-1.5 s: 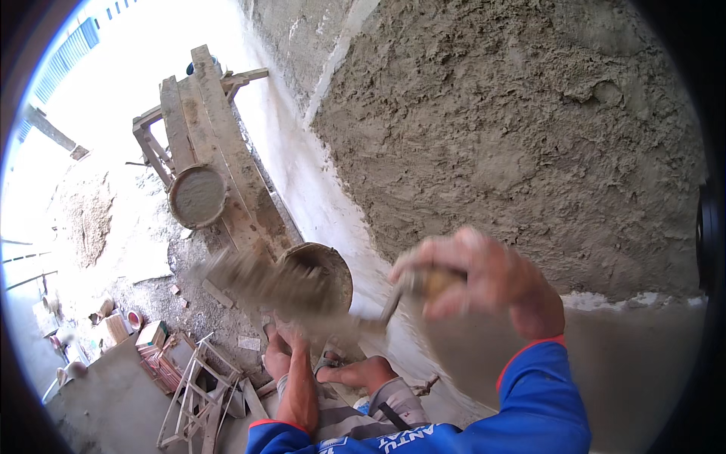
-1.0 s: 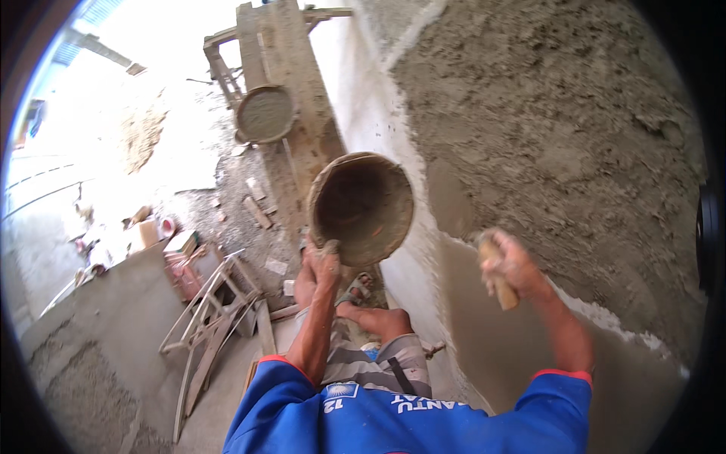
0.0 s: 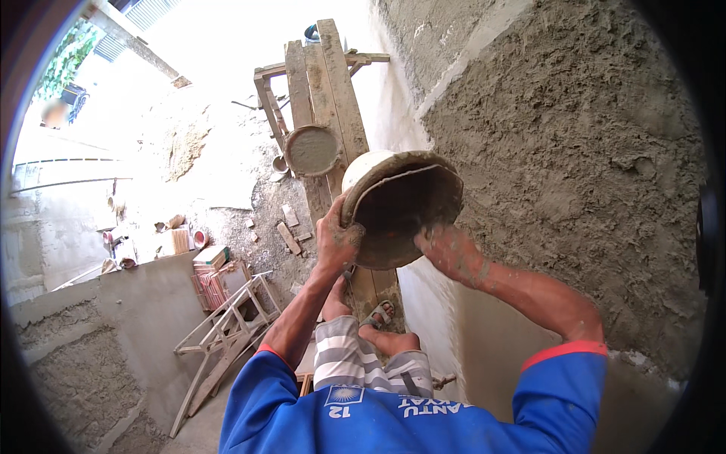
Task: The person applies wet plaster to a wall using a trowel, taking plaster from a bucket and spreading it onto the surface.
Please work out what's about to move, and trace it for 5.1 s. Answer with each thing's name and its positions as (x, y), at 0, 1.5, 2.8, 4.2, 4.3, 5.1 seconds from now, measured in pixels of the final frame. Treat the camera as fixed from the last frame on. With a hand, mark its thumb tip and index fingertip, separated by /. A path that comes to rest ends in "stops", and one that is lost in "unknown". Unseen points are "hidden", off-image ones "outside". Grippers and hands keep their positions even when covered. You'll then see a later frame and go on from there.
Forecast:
steel trowel with wooden handle: (420, 225) (439, 212) (386, 236) (398, 182) (403, 206) (501, 259)
mortar-stained pale bucket: (402, 208) (411, 185) (307, 197) (415, 159) (412, 163) (490, 235)
left hand: (356, 228)/(353, 193) (381, 224)/(375, 184) (280, 220)/(268, 213) (356, 198)/(346, 170) (363, 194)/(354, 159) (403, 253)/(402, 206)
right hand: (435, 242)/(425, 225) (451, 228)/(443, 214) (437, 248)/(429, 225) (393, 218)/(400, 199) (428, 237)/(424, 211) (511, 280)/(513, 249)

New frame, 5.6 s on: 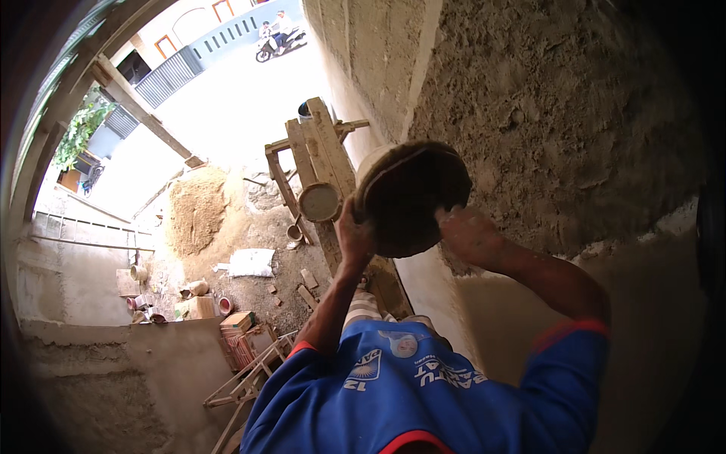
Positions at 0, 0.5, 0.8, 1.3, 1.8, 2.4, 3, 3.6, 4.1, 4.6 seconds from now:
steel trowel with wooden handle: (438, 212) (431, 229) (427, 237) (420, 252) (434, 219) (522, 163) (448, 244) (463, 151) (482, 157) (425, 175)
mortar-stained pale bucket: (412, 197) (408, 181) (416, 199) (402, 204) (344, 203) (303, 248) (352, 203) (353, 186) (360, 186) (387, 190)
left hand: (371, 207)/(365, 191) (372, 197)/(365, 174) (377, 204)/(372, 177) (366, 201)/(359, 182) (315, 217)/(303, 208) (283, 264)/(275, 256) (330, 231)/(312, 219) (323, 213)/(305, 198) (334, 216)/(314, 204) (359, 218)/(343, 205)
right hand: (453, 224)/(448, 211) (449, 211)/(446, 204) (434, 230)/(432, 222) (429, 250)/(419, 254) (443, 239)/(448, 234) (517, 172)/(521, 170) (461, 265)/(458, 251) (495, 186)/(488, 160) (495, 205)/(494, 179) (441, 208)/(437, 195)

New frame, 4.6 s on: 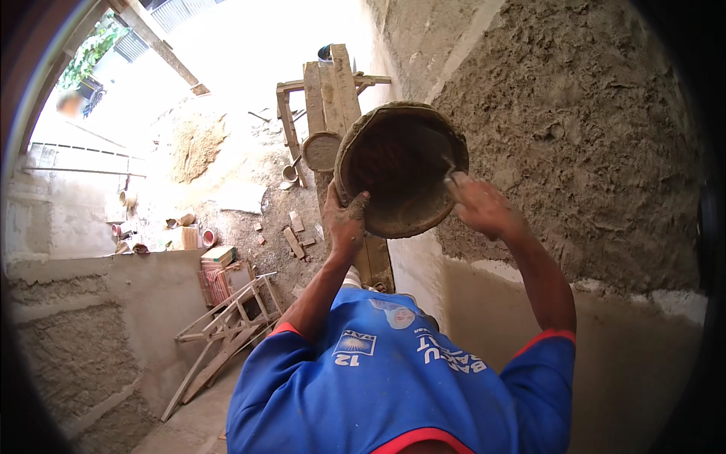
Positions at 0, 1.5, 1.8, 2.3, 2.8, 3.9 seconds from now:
steel trowel with wooden handle: (445, 162) (413, 234) (376, 277) (523, 196) (441, 244) (467, 161)
mortar-stained pale bucket: (402, 169) (380, 175) (301, 200) (279, 258) (285, 296) (276, 250)
left hand: (366, 193)/(351, 175) (346, 185)/(331, 168) (283, 220)/(273, 210) (260, 282)/(257, 281) (276, 314)/(274, 313) (258, 265)/(252, 259)
right hand: (453, 201)/(451, 185) (442, 265)/(440, 249) (445, 285)/(432, 248) (532, 207)/(528, 197) (448, 257)/(453, 251) (466, 176)/(475, 172)

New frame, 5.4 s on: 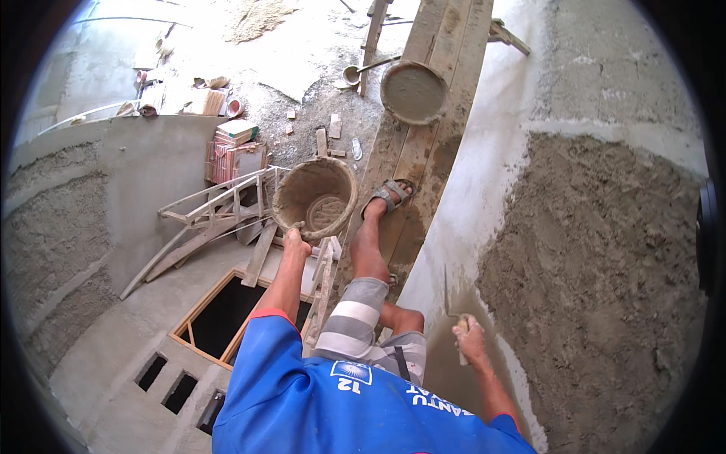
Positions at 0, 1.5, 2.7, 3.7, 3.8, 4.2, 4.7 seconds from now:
steel trowel with wooden handle: (451, 312) (428, 332) (428, 320) (427, 314) (433, 299) (474, 181) (469, 130)
mortar-stained pale bucket: (314, 197) (375, 61) stops
mortar-stained bucket with reddish rim: (413, 93) (418, 96) (412, 92) (455, 113) stops
left hand: (300, 218)/(296, 216) (396, 70)/(377, 57) (400, 69)/(382, 55) (454, 110)/(442, 109) (459, 110)/(448, 107) (434, 88)/(425, 70) (432, 258)/(431, 243)
right hand: (457, 328)/(465, 315) (426, 344)/(428, 345) (425, 338)/(425, 337) (425, 332)/(429, 331) (433, 319)/(439, 316) (472, 205)/(478, 202) (474, 147)/(480, 147)

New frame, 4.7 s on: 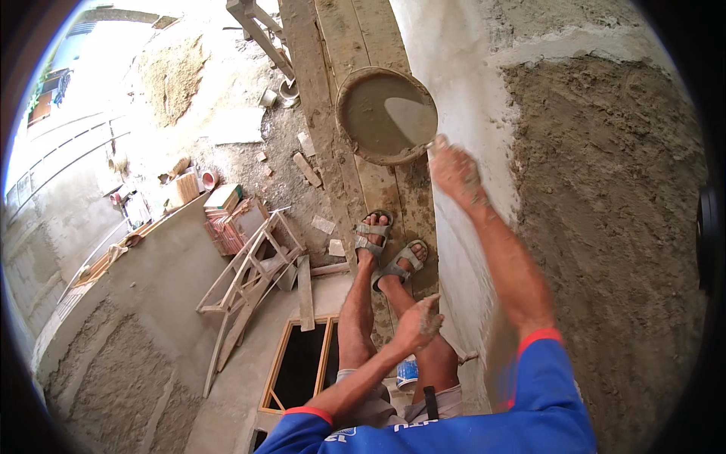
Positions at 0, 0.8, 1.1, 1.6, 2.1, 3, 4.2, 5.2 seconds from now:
steel trowel with wooden handle: (417, 129) (404, 141) (406, 140) (450, 180) (557, 223) (562, 176) (561, 159) (408, 131)
left hand: (439, 317)/(434, 295) (457, 295)/(451, 276) (453, 290)/(448, 270) (417, 297)/(421, 269) (424, 289)/(429, 264) (444, 294)/(451, 270) (431, 277)/(437, 255) (448, 293)/(449, 268)
right hand: (435, 151)/(444, 145) (416, 160)/(425, 150) (421, 163)/(430, 152) (482, 205)/(485, 188) (553, 235)/(558, 227) (557, 199)/(567, 193) (558, 180)/(564, 166) (428, 152)/(431, 142)

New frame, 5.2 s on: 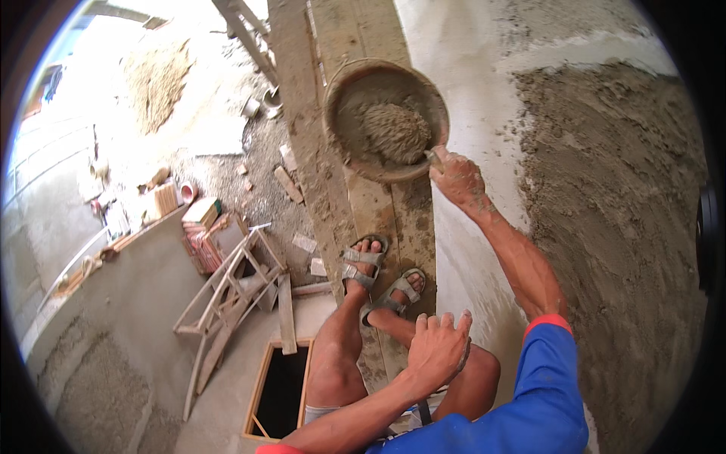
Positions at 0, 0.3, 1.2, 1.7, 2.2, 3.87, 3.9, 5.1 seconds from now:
steel trowel with wooden handle: (411, 142) (417, 140) (556, 205) (534, 157) (587, 183) (415, 138) (415, 137) (497, 125)
left hand: (461, 340)/(461, 310) (448, 343)/(451, 310) (409, 332)/(414, 295) (409, 333)/(411, 300) (436, 338)/(438, 310) (456, 346)/(456, 318) (454, 347)/(454, 318) (382, 322)/(394, 282)
right hand: (435, 169)/(437, 157) (446, 174)/(450, 156) (551, 203)/(554, 195) (534, 182)/(544, 176) (585, 225)/(599, 207) (440, 166)/(445, 151) (442, 166)/(446, 150) (504, 150)/(511, 140)

